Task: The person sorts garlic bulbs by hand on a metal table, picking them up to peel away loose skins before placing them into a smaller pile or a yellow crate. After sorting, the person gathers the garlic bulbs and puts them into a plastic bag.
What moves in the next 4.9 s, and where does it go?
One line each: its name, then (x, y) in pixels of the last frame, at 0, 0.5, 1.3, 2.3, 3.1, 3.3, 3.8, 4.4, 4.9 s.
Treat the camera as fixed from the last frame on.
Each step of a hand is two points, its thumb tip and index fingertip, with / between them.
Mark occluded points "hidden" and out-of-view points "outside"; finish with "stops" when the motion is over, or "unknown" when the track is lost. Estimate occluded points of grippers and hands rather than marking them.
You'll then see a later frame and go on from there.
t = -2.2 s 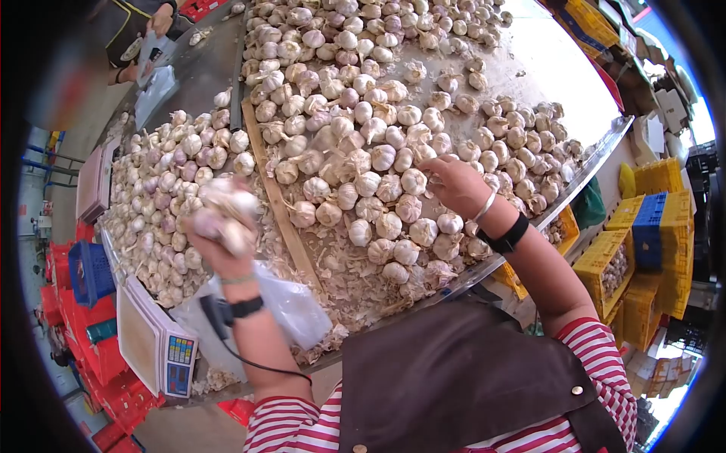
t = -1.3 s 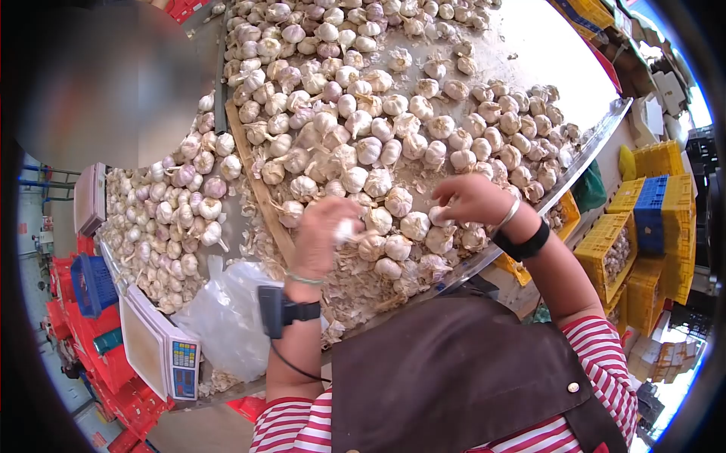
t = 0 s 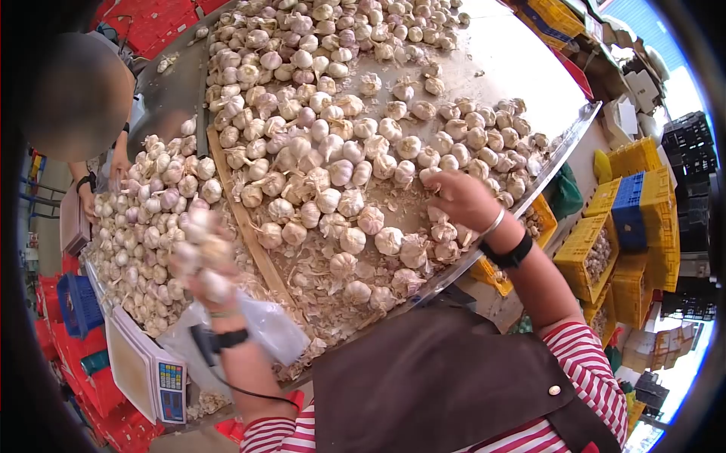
garlic bulb: (431, 178) (427, 179) (467, 165) hidden hidden hidden hidden hidden hidden
handful of garlic bulbs: hidden hidden (330, 236) (381, 296) hidden hidden hidden hidden hidden
garlic bulb: hidden hidden hidden hidden (375, 146) (368, 145) (411, 116) hidden hidden
handful of garlic bulbs: hidden hidden hidden hidden hidden hidden hidden (329, 227) (319, 255)
left hand: (186, 263)/(205, 227) (400, 253)/(404, 237) (323, 218)/(335, 217) (351, 255)/(407, 261) (164, 191)/(160, 187) (330, 171)/(329, 151) (362, 160)/(366, 148) (298, 203)/(337, 195) (269, 247)/(316, 228)
right hand: (430, 205)/(426, 182) (434, 189)/(435, 168) (489, 152)/(453, 145) (415, 236)/(397, 214) (379, 150)/(375, 135) (373, 156)/(371, 144) (419, 100)/(399, 102) (365, 129)/(358, 118) (317, 245)/(295, 211)

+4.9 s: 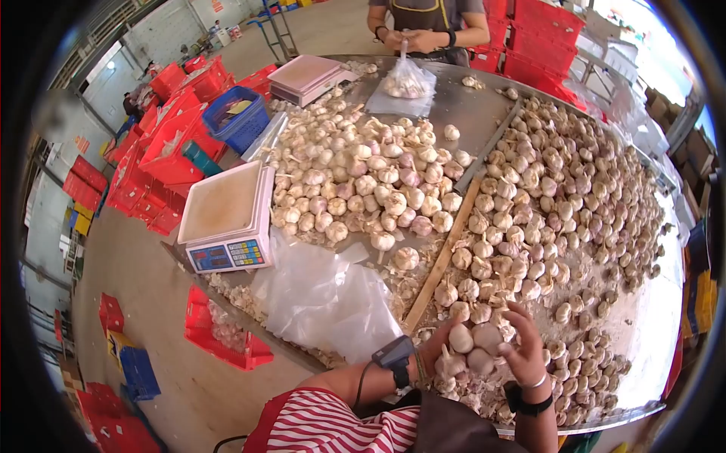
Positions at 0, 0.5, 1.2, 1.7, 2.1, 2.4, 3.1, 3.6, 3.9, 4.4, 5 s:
left hand: (456, 309)/(489, 331) (411, 238)/(392, 201) (386, 136)/(377, 123) (435, 216)/(441, 197) (381, 153)/(383, 134) (491, 256)/(503, 224) (509, 343)/(524, 316) (544, 372)/(558, 353) (518, 331)/(523, 308) (552, 350)/(560, 330) (561, 369)/(569, 360)
right hand: (495, 347)/(505, 317) (518, 406)/(528, 396) (515, 402)/(522, 399) (516, 401)/(524, 396) (515, 411)/(526, 399) (517, 414)/(530, 402) (580, 415)/(599, 405) (570, 397)/(595, 372) (549, 407)/(557, 371) (593, 353)/(595, 344) (599, 356)/(595, 349)

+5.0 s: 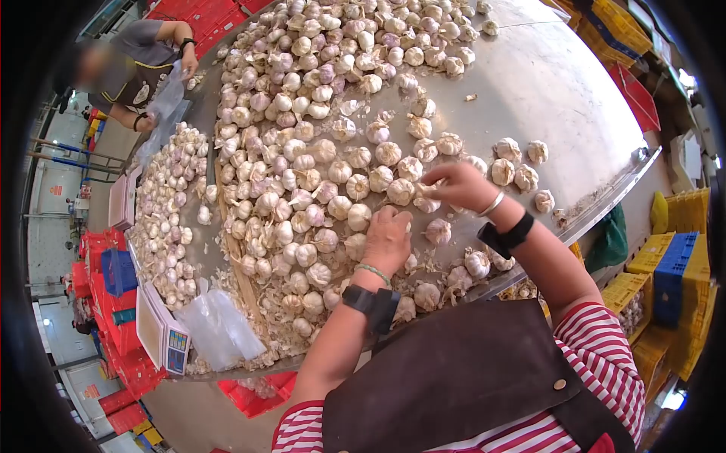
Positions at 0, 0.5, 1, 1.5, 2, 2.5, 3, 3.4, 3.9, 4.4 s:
garlic bulb: (428, 198) (437, 179) hidden hidden hidden hidden hidden hidden hidden hidden
handful of garlic bulbs: hidden hidden (365, 242) (377, 283) (392, 330) (311, 341) (305, 323) (220, 272) hidden hidden
garlic bulb: hidden hidden hidden hidden hidden hidden hidden (322, 260) (350, 221) (368, 194)
left hand: (408, 234)/(407, 219) (404, 209)/(409, 185) (357, 225)/(372, 223) (410, 281)/(413, 269) (361, 304)/(406, 301) (297, 310)/(322, 304) (305, 312)/(328, 291) (199, 270)/(208, 256) (229, 223)/(233, 212) (301, 220)/(301, 208)
right hand: (432, 190)/(428, 183) (438, 191)/(433, 171) (451, 236)/(439, 224) (444, 253)/(439, 234) (384, 331)/(374, 281) (289, 350)/(284, 318) (283, 333)/(285, 292) (336, 309)/(347, 285) (346, 236)/(359, 211) (356, 175)/(348, 175)

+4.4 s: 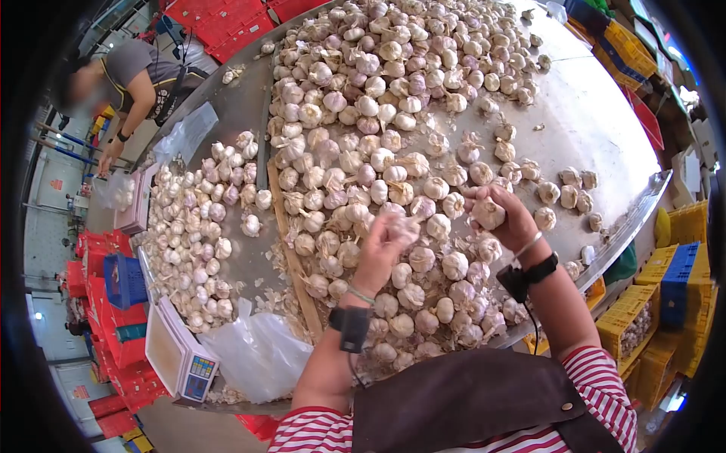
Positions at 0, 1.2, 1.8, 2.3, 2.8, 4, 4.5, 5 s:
handful of garlic bulbs: (400, 229) (411, 336) hidden hidden hidden hidden hidden hidden
handful of garlic bulbs: hidden hidden hidden (359, 217) (403, 312) hidden hidden hidden
handful of garlic bulbs: hidden hidden hidden hidden hidden (363, 281) (393, 285) (422, 288)
left hand: (408, 237)/(407, 224) (379, 304)/(429, 298) (235, 198)/(233, 194) (361, 218)/(360, 205) (424, 324)/(406, 286) (355, 257)/(369, 266) (425, 267)/(429, 255) (435, 270)/(438, 260)
right hand: (484, 193)/(471, 192) (415, 333)/(394, 305) (542, 187)/(540, 178) (485, 212)/(475, 196) (405, 330)/(378, 297) (508, 218)/(506, 196) (504, 237)/(503, 234) (488, 249)/(481, 233)

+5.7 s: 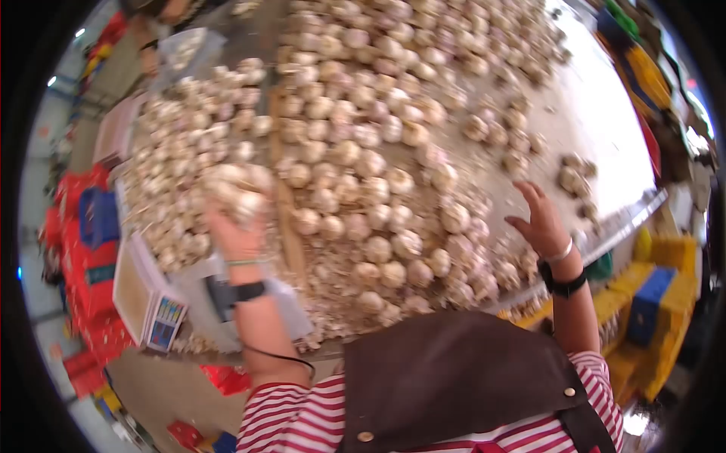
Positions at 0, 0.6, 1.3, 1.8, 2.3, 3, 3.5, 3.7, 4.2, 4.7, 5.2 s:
handful of garlic bulbs: hidden hidden (412, 223) (417, 259) (422, 300) hidden hidden hidden hidden hidden hidden
left hand: (264, 198)/(235, 183) (433, 291)/(447, 255) (411, 232)/(414, 203) (427, 267)/(433, 259) (418, 263)/(448, 271) (199, 190)/(198, 184) (374, 211)/(343, 178) (368, 204)/(339, 172) (364, 201)/(333, 182) (448, 170)/(409, 169) (441, 170)/(406, 167)
right hand: (512, 224)/(517, 185) (514, 264)/(518, 239) (526, 207)/(502, 208) (458, 249)/(457, 240) (448, 278)/(432, 242) (538, 213)/(549, 188) (550, 182)/(567, 167) (521, 188)/(531, 155) (556, 160)/(564, 146) (537, 59)/(528, 48) (527, 94)/(515, 78)

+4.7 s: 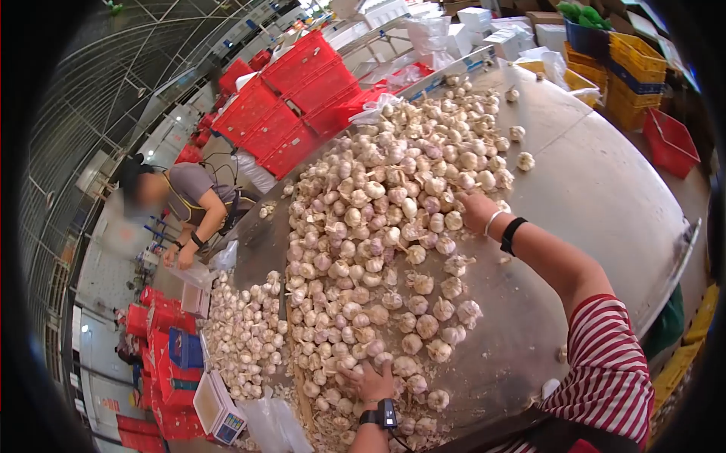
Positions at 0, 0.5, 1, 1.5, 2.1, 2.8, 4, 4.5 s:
yellow crate of garlic scraps: (538, 432) (538, 432) (538, 432) (538, 432) (538, 432) (538, 432) (542, 429) outside
left hand: (386, 362)/(362, 361) (384, 361)/(360, 360) (350, 211)/(332, 201) (353, 192)/(342, 192) (385, 263)/(382, 261) (374, 401)/(375, 387) (344, 379)/(324, 361) (385, 418)/(379, 411)
right hand: (467, 216)/(459, 204) (455, 270)/(445, 255) (537, 154)/(539, 147) (466, 178)/(464, 156) (431, 267)/(407, 245) (401, 396)/(384, 380) (578, 423)/(585, 414) (400, 410)/(386, 398)

